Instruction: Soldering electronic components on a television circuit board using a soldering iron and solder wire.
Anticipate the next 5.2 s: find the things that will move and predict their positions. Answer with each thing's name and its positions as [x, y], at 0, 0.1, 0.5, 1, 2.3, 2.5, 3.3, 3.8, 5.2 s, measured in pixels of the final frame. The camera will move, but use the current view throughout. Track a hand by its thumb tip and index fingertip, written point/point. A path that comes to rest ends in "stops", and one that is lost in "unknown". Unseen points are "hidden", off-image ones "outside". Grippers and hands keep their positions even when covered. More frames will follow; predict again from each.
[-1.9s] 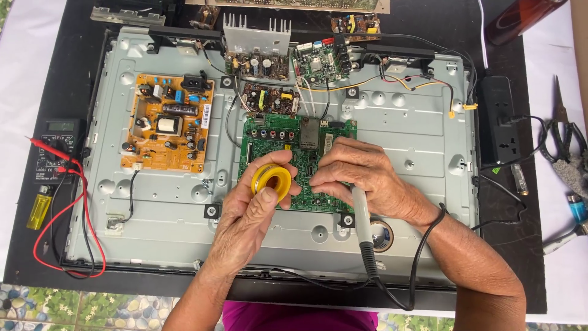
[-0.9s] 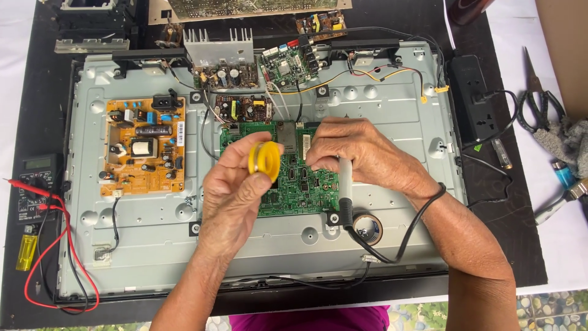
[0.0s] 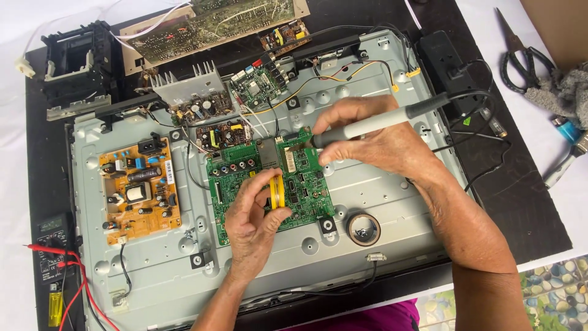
yellow solder wire spool: [277, 192] [282, 196] [286, 192] [278, 192] [287, 159] [283, 159] [280, 157] [276, 157] [275, 164]
gray corded soldering iron: [375, 123] [365, 124] [365, 107] [370, 105] [376, 106] [380, 100] [369, 103] [557, 167] [380, 131]
left hand: [289, 209]/[269, 169] [294, 216]/[276, 178] [295, 209]/[283, 174] [285, 210]/[274, 173] [298, 176]/[286, 139] [291, 173]/[286, 139] [293, 170]/[283, 137] [288, 170]/[280, 137] [280, 181]/[283, 144]
right hand: [315, 161]/[316, 131] [321, 162]/[313, 135] [322, 140]/[328, 131] [330, 126]/[333, 129] [330, 120]/[336, 123] [335, 115]/[340, 119] [330, 120]/[338, 123] [533, 210]/[458, 209] [330, 148]/[328, 131]

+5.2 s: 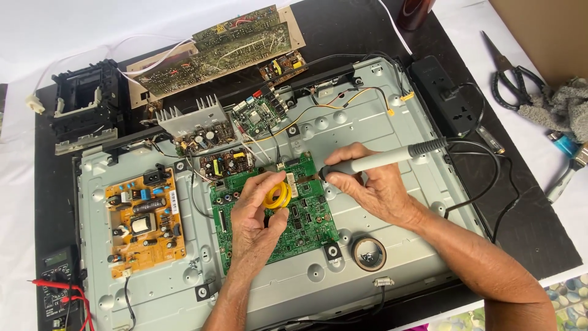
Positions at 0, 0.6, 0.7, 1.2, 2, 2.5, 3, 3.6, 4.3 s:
right hand: [331, 178]/[328, 161] [330, 171]/[333, 165] [330, 170]/[334, 164] [331, 171]/[335, 166] [333, 171]/[338, 168] [332, 171]/[336, 168] [332, 172]/[335, 167] [332, 170]/[335, 163] [334, 167]/[336, 161]

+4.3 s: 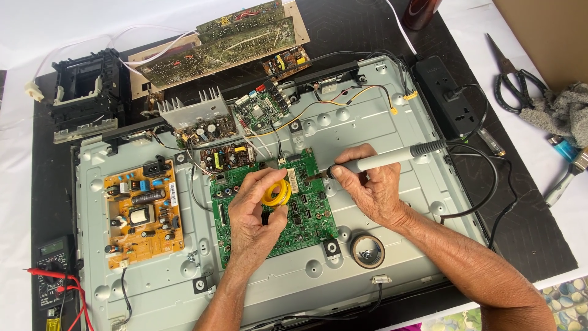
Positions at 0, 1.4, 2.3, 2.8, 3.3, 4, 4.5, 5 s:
gray corded soldering iron: [382, 159] [381, 159] [380, 160] [378, 160] [400, 155] [385, 159] stops

